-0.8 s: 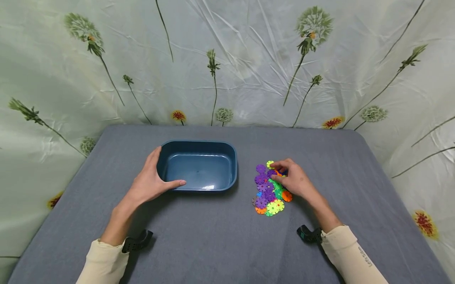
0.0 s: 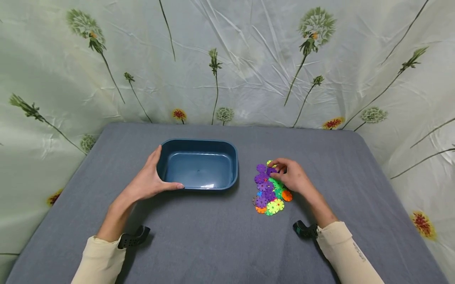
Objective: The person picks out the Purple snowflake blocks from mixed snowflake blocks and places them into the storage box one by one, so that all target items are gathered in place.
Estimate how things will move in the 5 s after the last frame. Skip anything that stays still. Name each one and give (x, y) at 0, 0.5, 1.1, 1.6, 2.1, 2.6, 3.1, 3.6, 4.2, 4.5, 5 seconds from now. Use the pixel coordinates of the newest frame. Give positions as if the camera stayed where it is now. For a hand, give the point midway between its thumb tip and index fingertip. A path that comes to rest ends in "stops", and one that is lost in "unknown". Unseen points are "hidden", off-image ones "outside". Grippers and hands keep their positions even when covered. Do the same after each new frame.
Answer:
purple snowflake block: (271, 171) (270, 167) (260, 161) (253, 156) (245, 152) (237, 151) (229, 151) (223, 151) (213, 153) (208, 154) (203, 153)
right hand: (269, 172) (268, 167) (258, 160) (252, 156) (245, 151) (236, 149) (228, 151) (221, 151) (211, 153) (206, 154) (201, 153)

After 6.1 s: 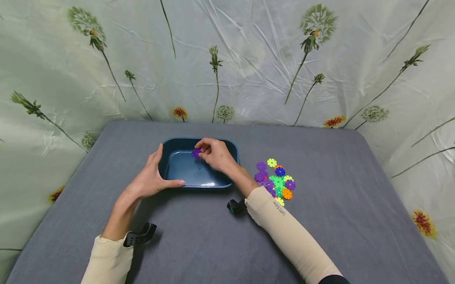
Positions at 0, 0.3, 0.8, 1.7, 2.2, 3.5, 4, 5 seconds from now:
purple snowflake block: (196, 153) (195, 154) (192, 156) (184, 160) (180, 156) stops
right hand: (194, 152) (193, 153) (190, 155) (181, 159) (179, 156) (198, 149) (205, 147) (230, 150)

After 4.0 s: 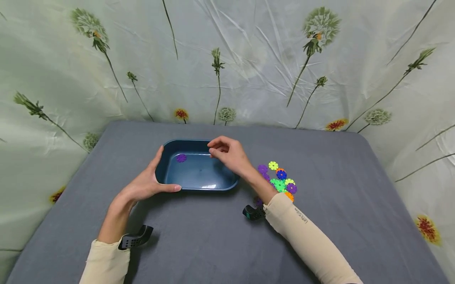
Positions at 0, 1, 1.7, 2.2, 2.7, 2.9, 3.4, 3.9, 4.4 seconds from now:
right hand: (206, 149) (231, 152) (241, 160) (247, 164) (253, 172) (254, 174) (257, 180) (258, 183) (261, 184)

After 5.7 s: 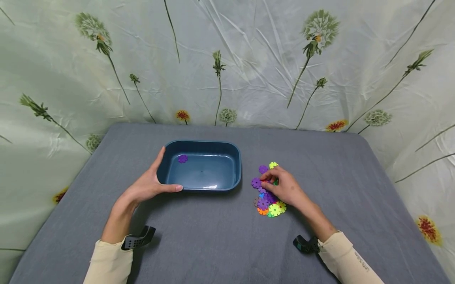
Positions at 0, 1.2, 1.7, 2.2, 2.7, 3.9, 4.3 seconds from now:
purple snowflake block: (256, 183) (255, 180) (253, 176) (249, 165) (246, 162) (233, 157) (225, 157)
right hand: (260, 184) (256, 180) (252, 176) (249, 164) (245, 161) (232, 156) (225, 155)

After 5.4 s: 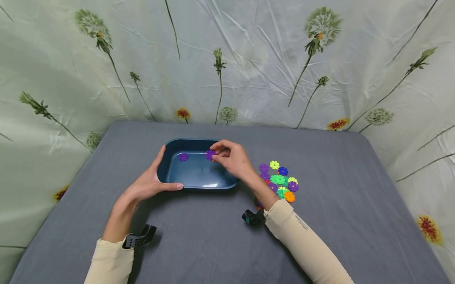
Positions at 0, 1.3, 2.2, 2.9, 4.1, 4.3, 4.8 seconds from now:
purple snowflake block: (211, 155) (200, 156) (197, 156) (196, 157) stops
right hand: (208, 154) (197, 155) (195, 155) (193, 156) (198, 154) (200, 153) (205, 152)

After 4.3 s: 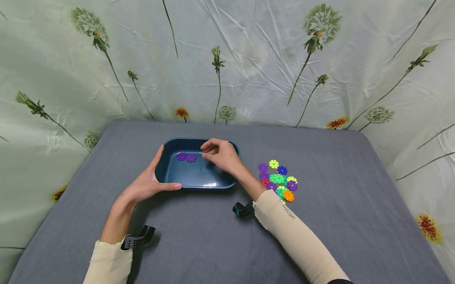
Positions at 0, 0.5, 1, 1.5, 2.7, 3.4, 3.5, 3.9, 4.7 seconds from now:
right hand: (199, 153) (204, 152) (210, 150) (219, 150) (246, 159) (258, 165) stops

